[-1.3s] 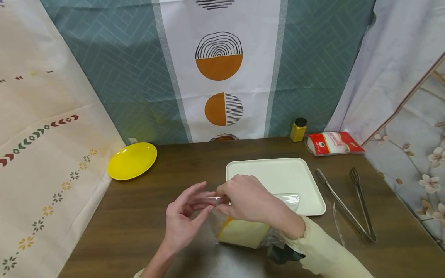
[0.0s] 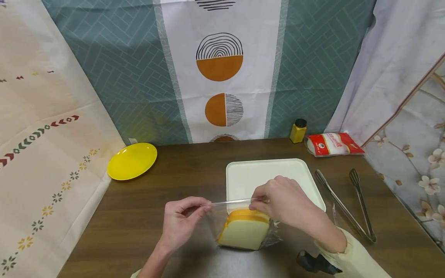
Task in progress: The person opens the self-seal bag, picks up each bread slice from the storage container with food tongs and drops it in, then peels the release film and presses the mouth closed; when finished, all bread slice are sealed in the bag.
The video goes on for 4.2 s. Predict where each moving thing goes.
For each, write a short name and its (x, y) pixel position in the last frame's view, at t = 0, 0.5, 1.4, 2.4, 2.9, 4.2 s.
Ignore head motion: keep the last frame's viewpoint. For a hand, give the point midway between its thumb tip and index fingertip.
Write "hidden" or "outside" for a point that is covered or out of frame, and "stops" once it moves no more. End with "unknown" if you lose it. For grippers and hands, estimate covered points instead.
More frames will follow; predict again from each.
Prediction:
clear self-seal bag with bread slices: (245, 225) (245, 224) (246, 222) (238, 226) (214, 228) (185, 194)
left hand: (208, 207) (206, 207) (207, 205) (194, 211) (166, 212) (148, 166)
right hand: (249, 207) (268, 206) (286, 205) (280, 210) (256, 211) (210, 165)

